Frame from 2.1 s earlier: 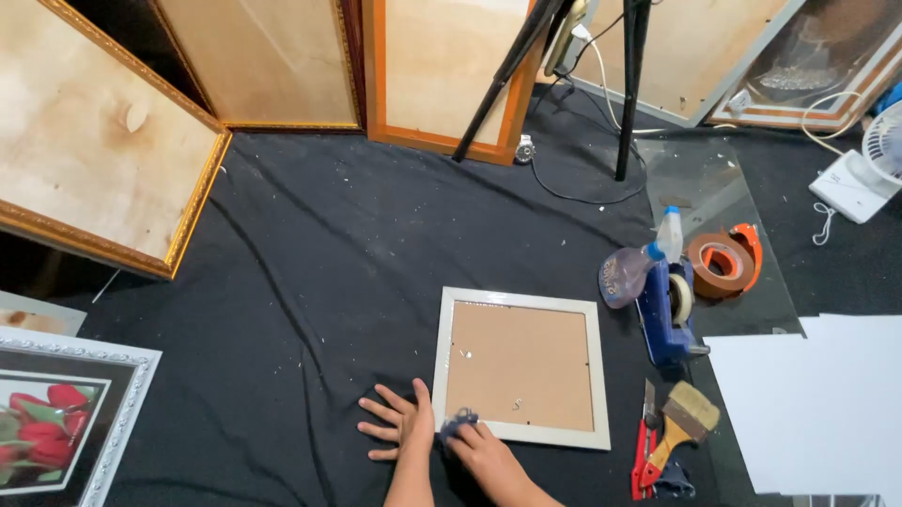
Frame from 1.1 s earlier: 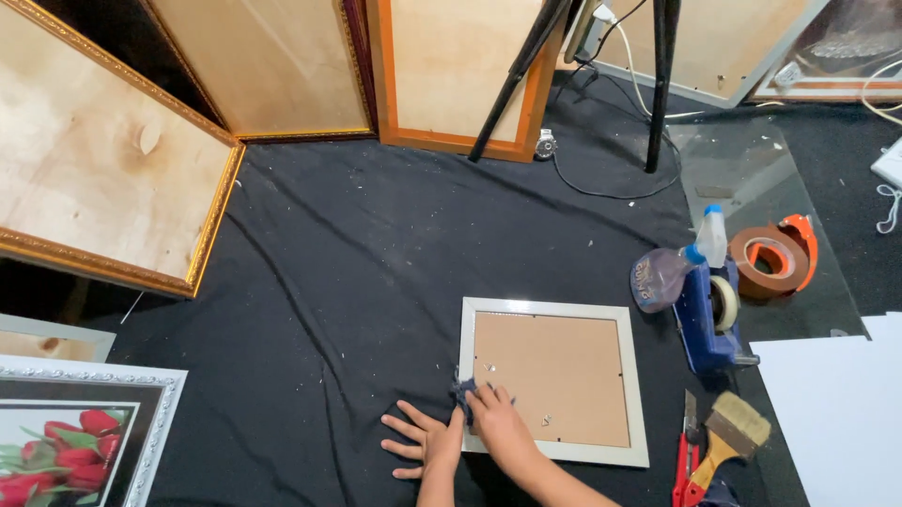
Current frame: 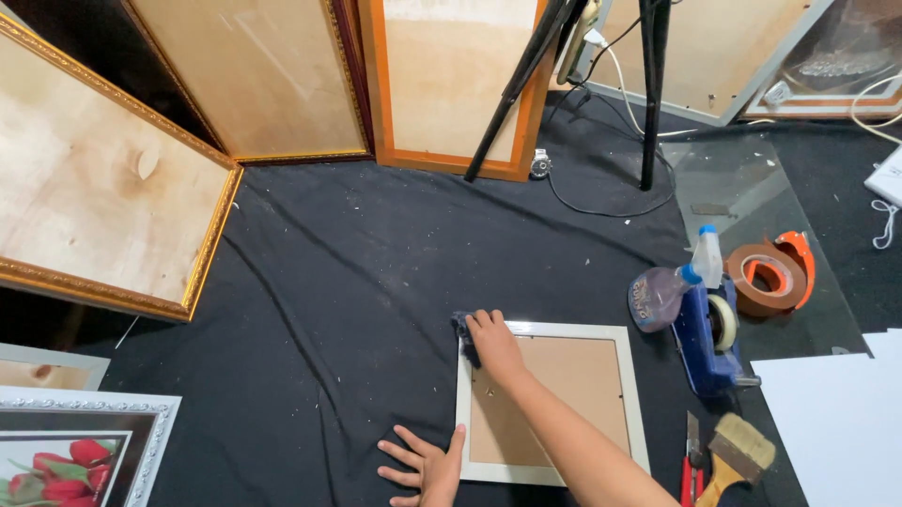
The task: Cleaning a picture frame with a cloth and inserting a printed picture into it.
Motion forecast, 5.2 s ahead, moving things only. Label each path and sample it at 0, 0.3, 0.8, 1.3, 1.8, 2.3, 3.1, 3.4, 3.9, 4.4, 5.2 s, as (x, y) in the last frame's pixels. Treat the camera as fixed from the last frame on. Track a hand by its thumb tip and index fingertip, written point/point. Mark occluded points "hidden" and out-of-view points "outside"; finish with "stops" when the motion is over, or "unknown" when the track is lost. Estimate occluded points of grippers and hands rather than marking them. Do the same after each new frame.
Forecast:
dark blue cleaning cloth: (465, 335) (553, 339) (548, 343) (608, 345) (510, 323) (512, 329) (536, 318) (474, 315) (459, 327) (462, 410) (462, 416)
left hand: (461, 422)/(394, 434) (461, 420)/(394, 433) (462, 419)/(393, 432) (459, 419)/(391, 431) (459, 419)/(393, 432) (461, 420)/(393, 432) (459, 420)/(392, 432) (460, 420)/(393, 432) (460, 421)/(393, 432) (459, 419)/(395, 430) (432, 419)/(396, 427)
right hand: (488, 335)/(471, 321) (569, 339)/(560, 322) (566, 343)/(554, 320) (627, 341)/(621, 321) (519, 343)/(510, 321) (523, 348)/(510, 317) (525, 339)/(524, 318) (475, 336)/(464, 316) (480, 343)/(461, 319) (474, 434)/(462, 408) (468, 441)/(460, 418)

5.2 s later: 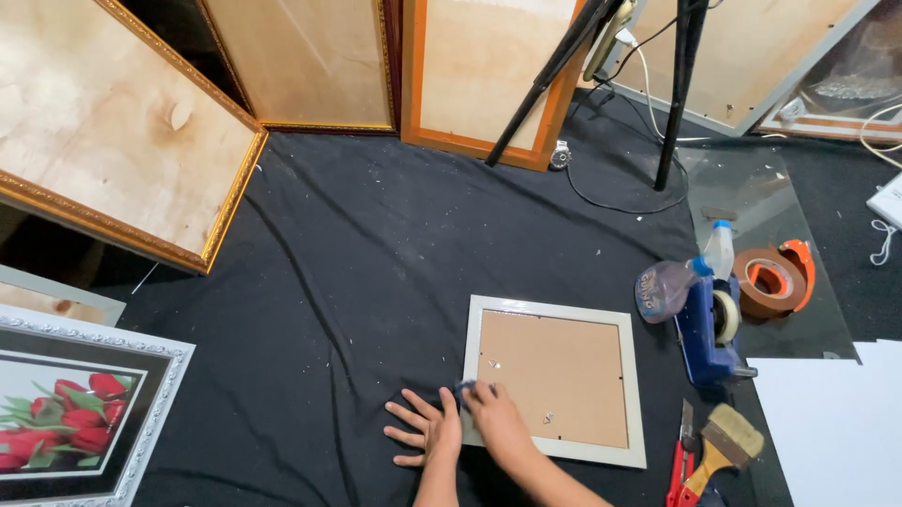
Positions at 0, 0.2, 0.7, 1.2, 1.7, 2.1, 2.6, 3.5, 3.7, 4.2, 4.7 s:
dark blue cleaning cloth: (468, 389) (468, 390) (498, 432) (495, 431) (526, 441) (602, 448) (620, 450) (613, 328) (599, 323) (530, 310) (475, 301)
left hand: (440, 388)/(403, 395) (439, 386)/(403, 394) (472, 393)/(403, 395) (472, 393)/(402, 394) (486, 398)/(402, 395) stops
right hand: (473, 412)/(466, 390) (473, 411)/(464, 386) (505, 459)/(487, 433) (486, 456)/(474, 432) (512, 469)/(515, 438) (603, 462)/(610, 437) (629, 461)/(640, 435) (625, 320)/(622, 308) (609, 319)/(604, 307) (541, 312)/(530, 302) (484, 308)/(475, 301)

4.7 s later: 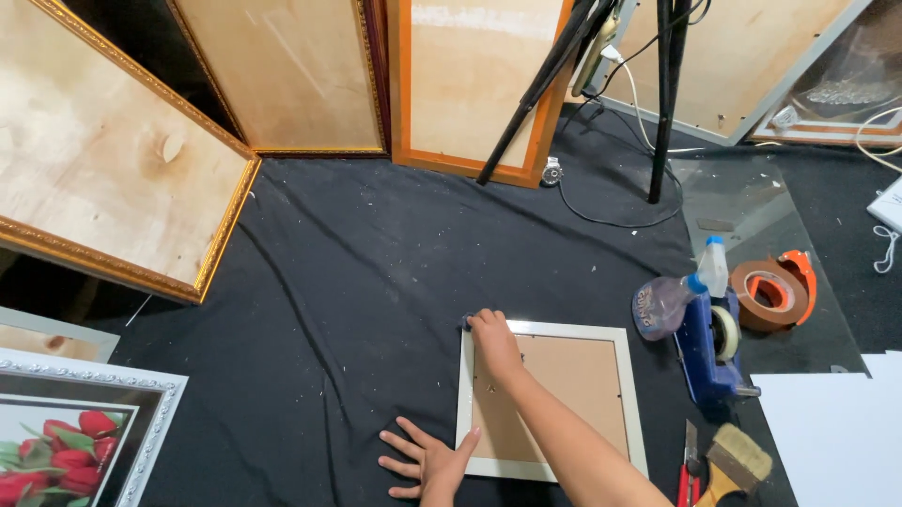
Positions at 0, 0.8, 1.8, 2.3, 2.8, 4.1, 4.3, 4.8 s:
dark blue cleaning cloth: (469, 323) (496, 384) (501, 401) (515, 442) (516, 455) (517, 496) (554, 460) (550, 497)
left hand: (480, 427)/(396, 425) (477, 429)/(399, 424) (441, 421)/(398, 420) (447, 412)/(398, 421) (453, 425)/(397, 420) (561, 475)/(561, 464) (575, 491)/(565, 471) (589, 477)/(591, 469)
right hand: (478, 329)/(469, 322) (481, 397)/(467, 387) (473, 427)/(463, 415) (505, 490)/(493, 465) (478, 475)/(476, 473) (651, 448)/(635, 427) (655, 448)/(641, 428) (662, 445)/(645, 426)

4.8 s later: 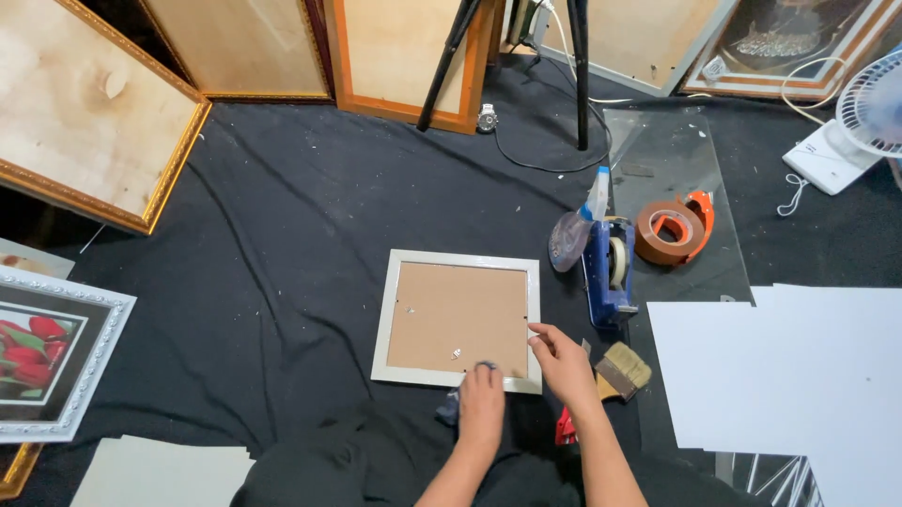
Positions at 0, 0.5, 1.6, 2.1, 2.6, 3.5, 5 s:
dark blue cleaning cloth: (457, 400) (481, 376) (515, 342) (532, 282) (506, 329) (502, 343) (417, 276)
small white picture frame with brown backing: (459, 318) (459, 318) (458, 319) (461, 326) (461, 334) (468, 319) (466, 338)
left hand: (493, 384)/(495, 378) (500, 399)/(512, 390) (533, 356)/(545, 341) (525, 277)/(529, 258) (542, 331)/(548, 308) (537, 353)/(552, 330) (419, 291)/(426, 266)
right hand: (535, 341)/(528, 330) (544, 334)/(536, 323) (571, 321)/(559, 311) (543, 339)/(547, 333) (556, 327)/(547, 320) (561, 321)/(550, 314) (521, 360)/(536, 350)

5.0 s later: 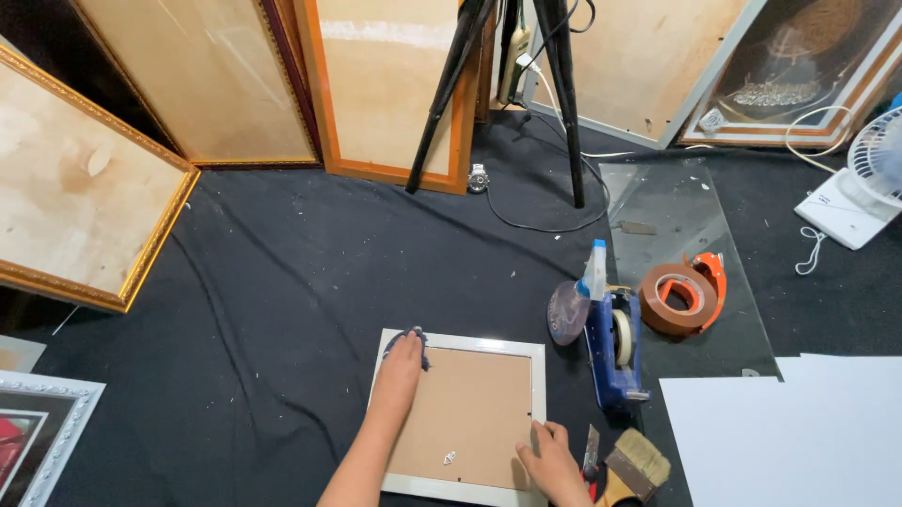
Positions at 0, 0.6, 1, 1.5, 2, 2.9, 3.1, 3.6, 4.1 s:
dark blue cleaning cloth: (407, 345) (499, 363) (462, 340) (381, 379) (392, 342) (387, 349) (370, 406) (371, 392) (376, 357)
left hand: (410, 362)/(417, 335) (519, 366)/(526, 340) (463, 355)/(464, 330) (366, 398)/(375, 365) (383, 354)/(389, 327) (373, 364)/(391, 331) (362, 415)/(378, 390) (357, 412)/(378, 380) (371, 370)/(390, 341)

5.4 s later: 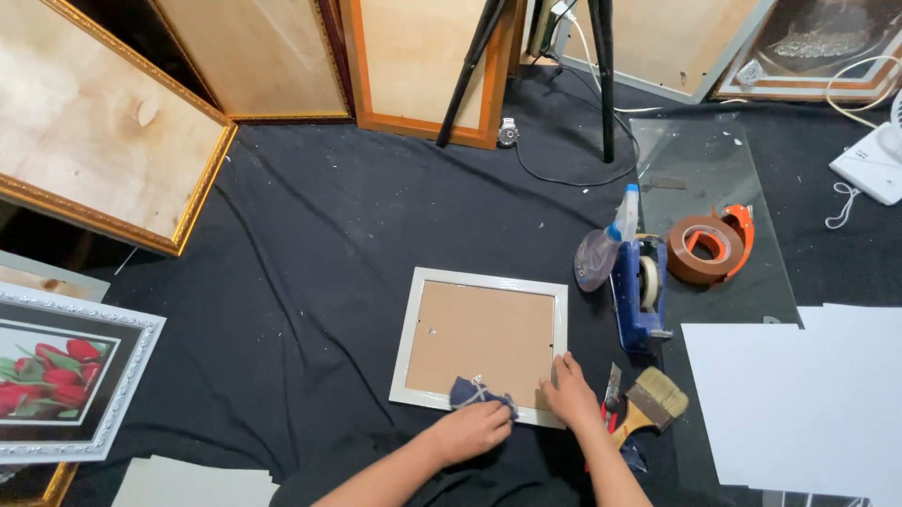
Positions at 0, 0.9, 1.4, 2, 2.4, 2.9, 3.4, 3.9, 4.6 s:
dark blue cleaning cloth: (478, 396) (483, 397) (411, 388) (530, 390) (523, 357) (527, 314) (523, 306) (442, 286) (441, 284)
left hand: (501, 427)/(503, 425) (494, 430)/(494, 428) (431, 418)/(435, 419) (548, 403)/(562, 392) (549, 373)/(558, 354) (551, 317)/(561, 295) (550, 301)/(558, 285) (438, 287)/(435, 271) (443, 302)/(445, 272)
right hand: (542, 380)/(559, 357) (545, 378)/(559, 356) (552, 366)/(562, 348) (602, 341)/(577, 348) (608, 339)/(583, 340) (601, 339)/(580, 340) (568, 346)/(566, 344) (543, 362)/(558, 355) (542, 361)/(556, 356)

